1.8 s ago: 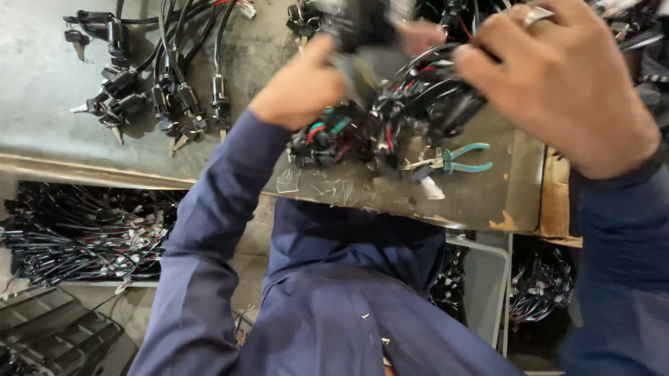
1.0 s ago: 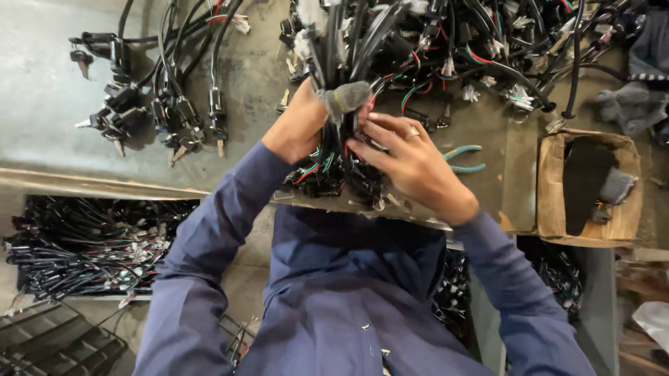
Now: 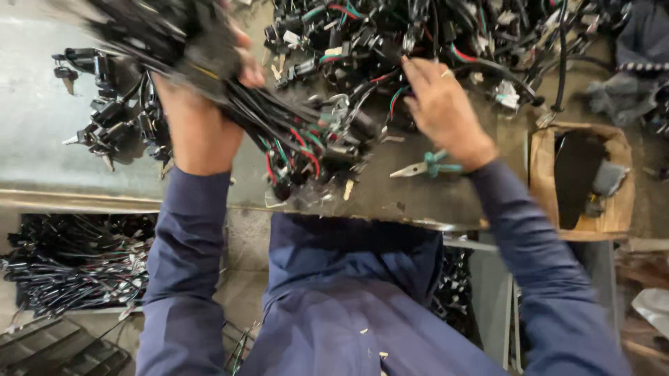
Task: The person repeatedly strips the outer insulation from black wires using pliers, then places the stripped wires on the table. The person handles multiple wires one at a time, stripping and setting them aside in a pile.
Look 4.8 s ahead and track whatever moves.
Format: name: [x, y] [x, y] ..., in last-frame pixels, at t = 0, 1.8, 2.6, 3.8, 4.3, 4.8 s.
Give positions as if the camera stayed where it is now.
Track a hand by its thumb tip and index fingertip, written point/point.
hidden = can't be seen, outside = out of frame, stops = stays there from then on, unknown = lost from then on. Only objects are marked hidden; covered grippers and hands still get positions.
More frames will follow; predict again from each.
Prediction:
bundle of black wired key switches: [240, 99] [354, 113] [292, 111] [371, 118] [377, 129] [387, 79]
left hand: [215, 58]/[223, 34] [378, 117]/[380, 82] [295, 61]/[297, 49] [393, 111]/[397, 86] [376, 142]/[387, 104] [371, 121]/[385, 83]
right hand: [410, 96]/[407, 58] [464, 54]/[457, 32] [452, 110]/[443, 103] [386, 95]/[390, 40] [474, 111]/[438, 71] [462, 183]/[427, 158]

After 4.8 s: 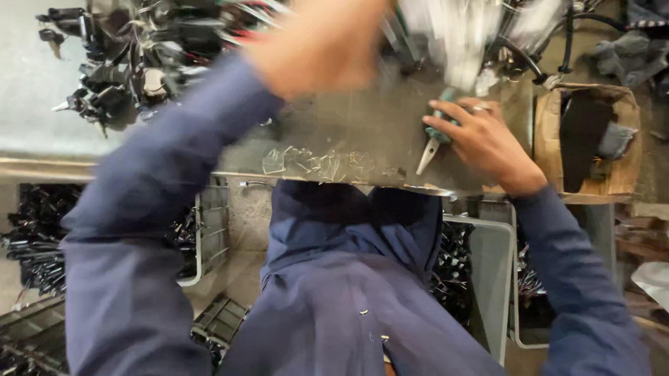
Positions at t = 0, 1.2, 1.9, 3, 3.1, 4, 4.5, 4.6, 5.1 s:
bundle of black wired key switches: [387, 37] [370, 91] stops
teal-handled pliers: [438, 131] [395, 143] [395, 143] [395, 143] [395, 143] [395, 143] [395, 143] [395, 143] [438, 185]
black wire with key switch: hidden [406, 134] [442, 175] [460, 166] [462, 168] [409, 145] [436, 183] [460, 169] [405, 150]
left hand: [370, 77]/[385, 33] [401, 159]/[415, 163] [392, 210]/[397, 195] [383, 211]/[385, 174] [386, 209]/[389, 181] [387, 193]/[385, 164] [407, 221]/[412, 196] [407, 201]/[405, 180] [374, 186]/[375, 161]
right hand: [464, 144]/[428, 118] [472, 104]/[427, 103] [543, 102]/[519, 104] [414, 190]/[426, 166] [405, 197]/[418, 172] [388, 214]/[391, 188] [401, 218]/[398, 201] [406, 200]/[402, 192] [418, 199]/[436, 182]

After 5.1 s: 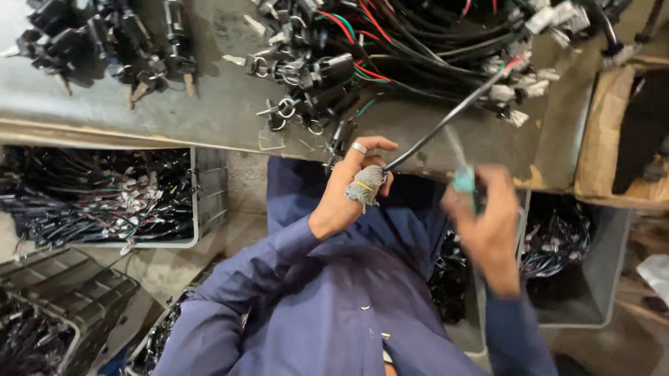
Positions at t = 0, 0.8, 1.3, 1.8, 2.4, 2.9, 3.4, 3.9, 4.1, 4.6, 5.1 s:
teal-handled pliers: [464, 178] [424, 197] [414, 203] [407, 212] [409, 222] [440, 140] [458, 121] stops
black wire with key switch: [431, 134] [410, 130] [411, 127] [417, 130] [419, 142] [335, 97] [182, 13] stops
black wire with key switch: hidden hidden hidden hidden hidden hidden hidden [465, 189] [498, 219] [486, 179] [472, 199]
left hand: [387, 174]/[392, 144] [390, 198]/[394, 170] [386, 195]/[382, 188] [365, 201]/[368, 174] [383, 222]/[390, 198] [195, 47]/outside unknown
right hand: [437, 192]/[462, 174] [435, 217]/[425, 179] [422, 224]/[414, 195] [409, 220]/[413, 207] [403, 224]/[401, 206] [439, 171]/[455, 136] [413, 188]/[413, 162] [635, 147]/[575, 148] [630, 185]/[571, 211] [457, 201]/[438, 205] [421, 208]/[425, 196]

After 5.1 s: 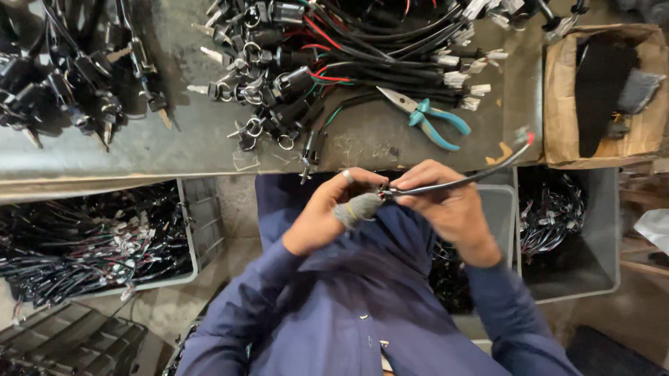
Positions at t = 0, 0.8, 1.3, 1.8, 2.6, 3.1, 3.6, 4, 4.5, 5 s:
teal-handled pliers: [419, 113] [419, 113] [419, 113] [425, 131] [404, 207] [399, 202] [395, 204] [388, 212] [394, 221] [408, 139]
black wire with key switch: [444, 185] [408, 145] [433, 189] [401, 129] [408, 181] [390, 141] [392, 142] [395, 147] [400, 165] [279, 113]
left hand: [378, 204]/[382, 178] [362, 188]/[364, 162] [408, 219]/[407, 193] [371, 173]/[371, 166] [363, 206]/[372, 181] [366, 202]/[361, 186] [361, 205]/[355, 189] [346, 201]/[344, 183] [367, 225]/[370, 195] [194, 121]/[150, 83]
right hand: [399, 202]/[401, 189] [377, 216]/[375, 185] [402, 222]/[397, 208] [427, 156]/[450, 144] [407, 212]/[398, 185] [412, 212]/[402, 187] [412, 218]/[393, 193] [389, 228]/[389, 208] [384, 221]/[381, 204] [408, 171]/[419, 133]

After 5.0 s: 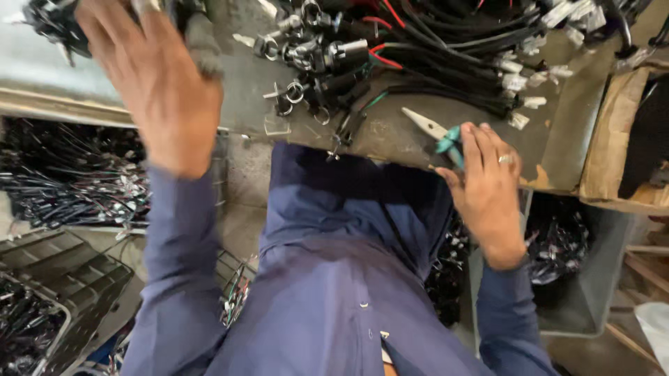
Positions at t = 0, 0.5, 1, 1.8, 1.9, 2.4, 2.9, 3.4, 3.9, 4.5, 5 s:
teal-handled pliers: [447, 141] [479, 105] stops
black wire with key switch: [349, 101] outside stops
black wire with key switch: hidden [437, 31] [456, 206] [475, 175] [482, 167] [493, 168] [479, 205] [485, 204] [493, 166] [481, 152] [461, 120]
left hand: [240, 72]/[205, 22] [383, 90]/[391, 50] [404, 212]/[417, 196] [409, 198]/[412, 187] [410, 197]/[411, 189] [408, 206]/[420, 186] [398, 208]/[409, 180] [395, 224]/[427, 190] [407, 185]/[407, 166] [409, 203]/[418, 178] [400, 198]/[396, 175]
right hand: [439, 173]/[461, 137] [453, 150]/[449, 131] [595, 220]/[532, 213] [554, 163]/[517, 145] [595, 158]/[554, 126] [435, 193]/[427, 182] [426, 209]/[434, 201] [420, 212]/[442, 180] [419, 204]/[431, 175] [410, 211]/[409, 195] [469, 145]/[494, 130]

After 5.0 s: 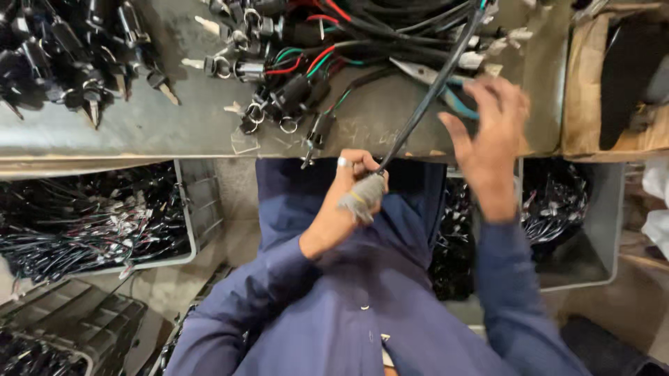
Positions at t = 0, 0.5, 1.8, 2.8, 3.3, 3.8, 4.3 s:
teal-handled pliers: [443, 84] [395, 212] [403, 193] [390, 212] [382, 211] [392, 214] [434, 170]
black wire with key switch: [426, 102] [421, 116] [416, 116] [414, 148] [396, 139] [449, 160] [141, 56]
left hand: [381, 192]/[372, 170] [364, 172]/[368, 159] [371, 189]/[366, 175] [361, 207]/[366, 179] [345, 206]/[342, 158] [374, 234]/[391, 199] [210, 142]/[170, 95]
right hand: [439, 126]/[462, 106] [380, 237]/[383, 213] [418, 212]/[402, 180] [380, 219]/[383, 198] [387, 231]/[378, 202] [371, 219]/[365, 202] [421, 173]/[427, 148]

